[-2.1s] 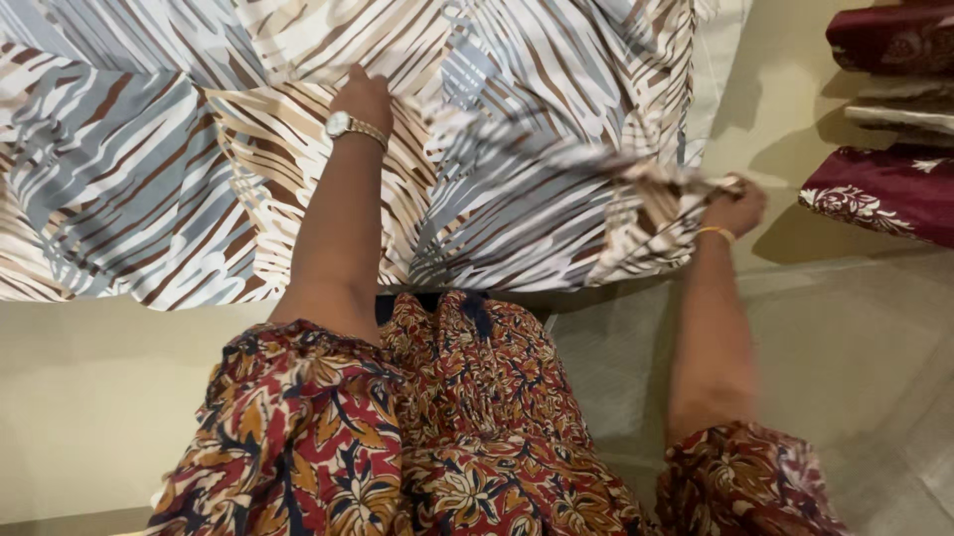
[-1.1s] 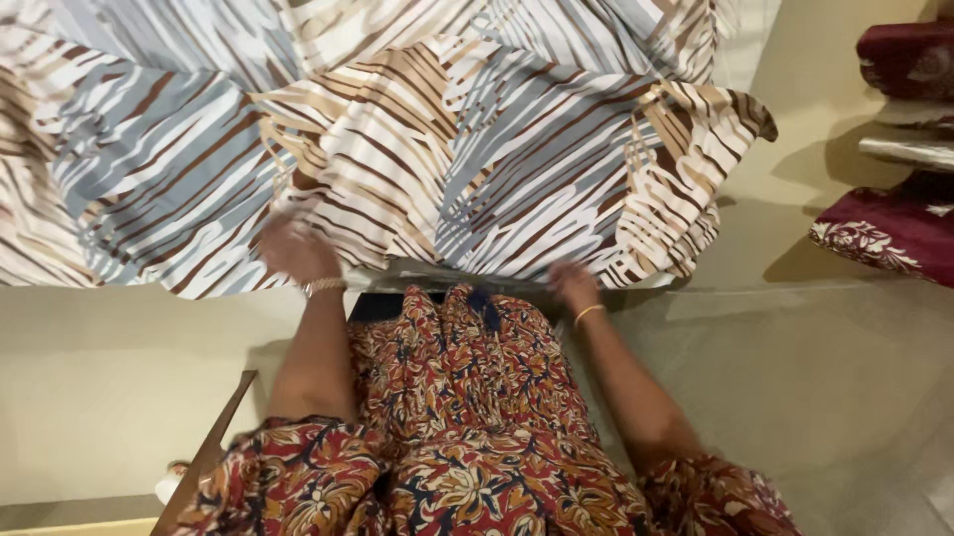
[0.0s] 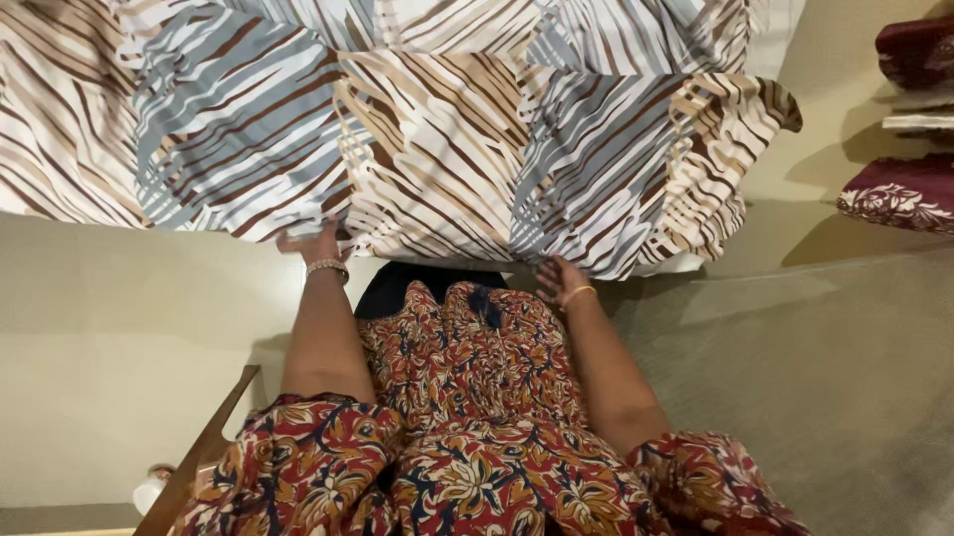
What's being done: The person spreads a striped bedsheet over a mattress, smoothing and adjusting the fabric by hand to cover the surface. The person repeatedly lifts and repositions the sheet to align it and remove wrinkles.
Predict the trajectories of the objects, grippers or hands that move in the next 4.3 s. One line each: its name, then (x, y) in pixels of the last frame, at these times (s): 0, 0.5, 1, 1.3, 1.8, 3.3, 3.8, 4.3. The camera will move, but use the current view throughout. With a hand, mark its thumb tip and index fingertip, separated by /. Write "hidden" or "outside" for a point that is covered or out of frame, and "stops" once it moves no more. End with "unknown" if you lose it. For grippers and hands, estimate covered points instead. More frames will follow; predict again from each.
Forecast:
striped blue, brown and white bedsheet: (410, 127) (405, 106) (390, 113) (410, 120) (442, 127) (387, 48) stops
left hand: (333, 219)/(306, 217) (301, 214)/(285, 221) (409, 193)/(413, 176) (519, 288)/(525, 285) (527, 283)/(534, 259) (442, 191)/(446, 172) (439, 194)/(444, 176) (442, 179)/(448, 154)
right hand: (554, 248)/(544, 256) (560, 249)/(560, 252) (628, 259)/(621, 261) (660, 250)/(657, 247) (723, 265)/(717, 268) (497, 186)/(504, 163) (506, 194)/(509, 170) (511, 191)/(515, 155)

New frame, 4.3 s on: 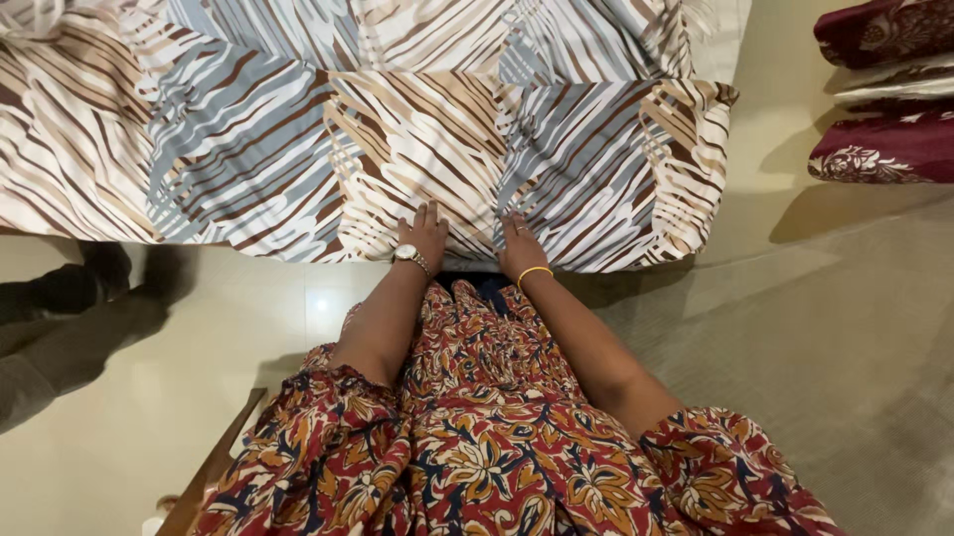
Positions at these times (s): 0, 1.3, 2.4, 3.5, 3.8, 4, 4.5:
striped blue, brown and white bedsheet: (388, 127) (402, 131) (429, 110) (417, 106) (398, 98) (382, 93) (392, 97)
left hand: (437, 244)/(441, 219) (408, 195)/(409, 181) (413, 119)/(414, 103) (459, 110)/(467, 97) (433, 171)/(434, 155) (408, 185)/(404, 161) (398, 182)/(391, 160)
right hand: (502, 252)/(504, 218) (510, 195)/(506, 183) (577, 108)/(577, 103) (556, 122)/(551, 101) (504, 186)/(495, 159) (502, 207)/(499, 183) (489, 192)/(494, 164)

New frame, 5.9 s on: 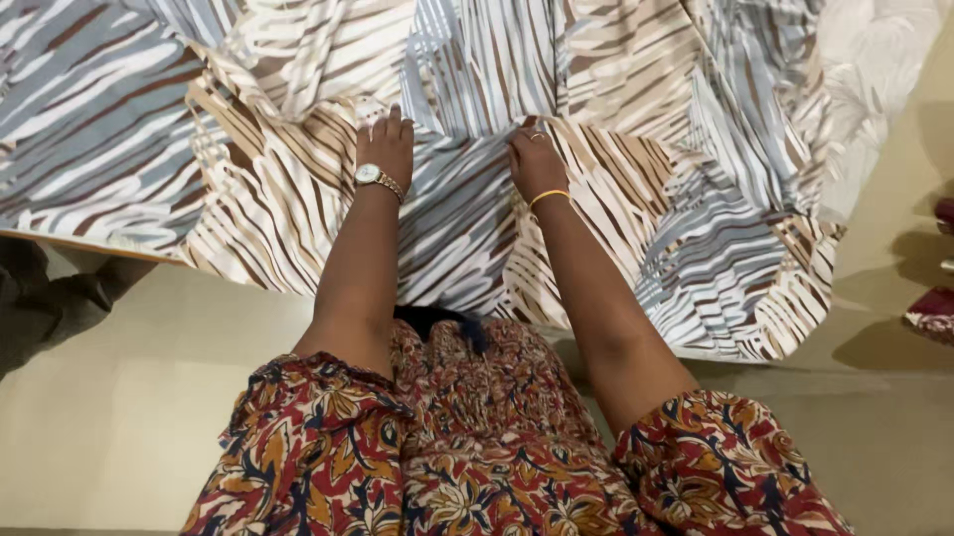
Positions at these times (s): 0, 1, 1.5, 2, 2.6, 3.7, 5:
striped blue, brown and white bedsheet: (440, 149) (444, 164) (441, 168) (437, 169) (440, 161) (427, 137) (442, 146)
left hand: (402, 144)/(404, 121) (312, 108)/(313, 105) unknown
right hand: (508, 145)/(509, 138) (520, 174)/(525, 162) (579, 89)/(586, 84) (577, 90)/(590, 55) (482, 227)/(476, 201) (464, 219)/(462, 195) (471, 214)/(480, 177)

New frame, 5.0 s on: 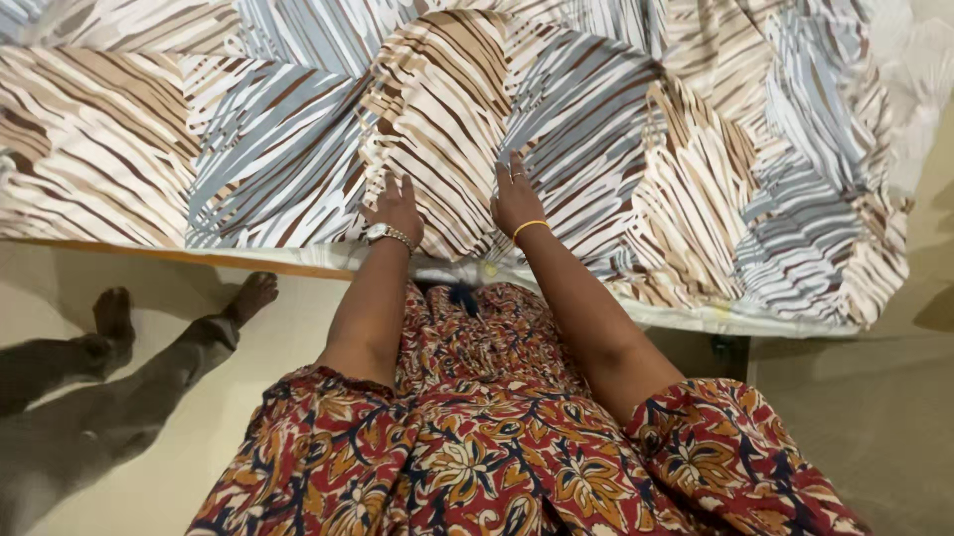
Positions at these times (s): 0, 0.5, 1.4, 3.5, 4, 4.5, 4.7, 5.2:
striped blue, brown and white bedsheet: (462, 141) (479, 134) (479, 139) (498, 155) (497, 161) (484, 144) (484, 130) (500, 111)
left hand: (413, 218)/(404, 175) (404, 216)/(393, 175) (370, 148)/(374, 126) unknown
right hand: (496, 200)/(500, 165) (502, 191)/(508, 156) (506, 144)/(509, 131) (572, 71)/(571, 59) (585, 54)/(587, 52) (492, 141)/(498, 113) (474, 174)/(473, 148) (451, 209)/(450, 170)

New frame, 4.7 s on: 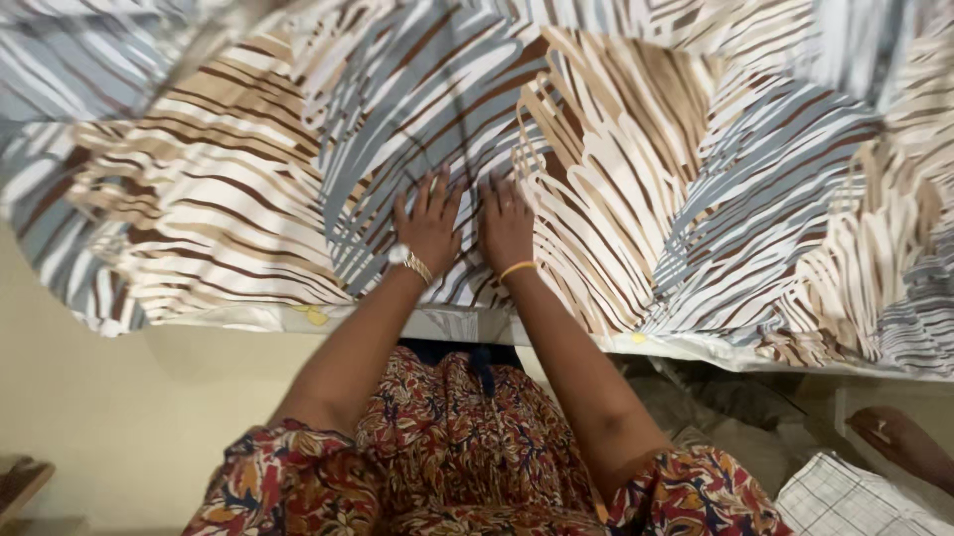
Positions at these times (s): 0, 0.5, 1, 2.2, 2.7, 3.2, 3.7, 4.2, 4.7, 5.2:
striped blue, brown and white bedsheet: (499, 161) (520, 144) (494, 122) (568, 76) (601, 85) (608, 92) (636, 106) (654, 111) (593, 127) (585, 141)
left hand: (460, 233)/(460, 182) (412, 261)/(400, 205) (346, 247)/(310, 190) (308, 215)/(282, 162) (301, 206)/(264, 145) (302, 198)/(263, 145) (320, 189)/(302, 155) (297, 194)/(248, 150) (274, 198)/(276, 152) (261, 208)/(269, 199)
right hand: (484, 213)/(484, 183) (452, 258)/(454, 213) (389, 238)/(392, 192) (383, 197)/(390, 149) (392, 191)/(404, 141) (390, 183)/(402, 130) (359, 170)/(407, 110) (409, 185)/(450, 124) (413, 176)/(421, 141) (430, 167)/(414, 141)

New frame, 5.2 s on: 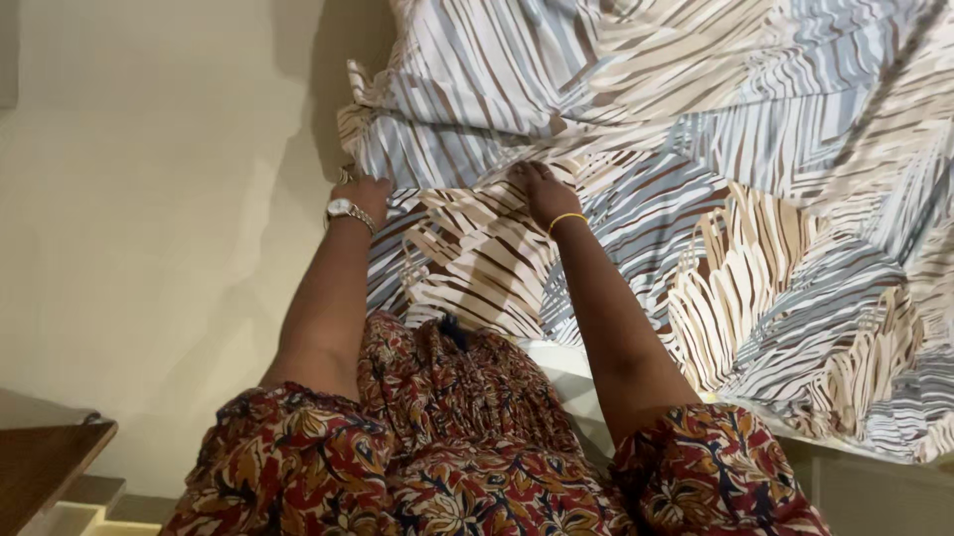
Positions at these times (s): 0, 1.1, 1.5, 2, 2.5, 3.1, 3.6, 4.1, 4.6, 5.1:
striped blue, brown and white bedsheet: (663, 194) (642, 196) (646, 197) (651, 199) (638, 216) (642, 216) (648, 211) (674, 212) (665, 201) (659, 205)
left hand: (377, 198)/(382, 190) (356, 83)/(345, 84) (405, 125)/(377, 70) (432, 304)/(455, 248) (340, 297)/(349, 286) (311, 280)/(310, 270) (392, 203)/(393, 182) (429, 123)/(437, 100) (435, 116)/(441, 94) (442, 111)/(430, 100)
right hand: (530, 190)/(520, 166) (553, 153)/(551, 146) (550, 163)/(560, 126) (465, 250)/(481, 206) (470, 269)/(478, 237) (477, 269)/(480, 242) (481, 259)/(483, 240) (575, 166)/(578, 147) (592, 143)/(592, 142) (580, 169)/(581, 166)

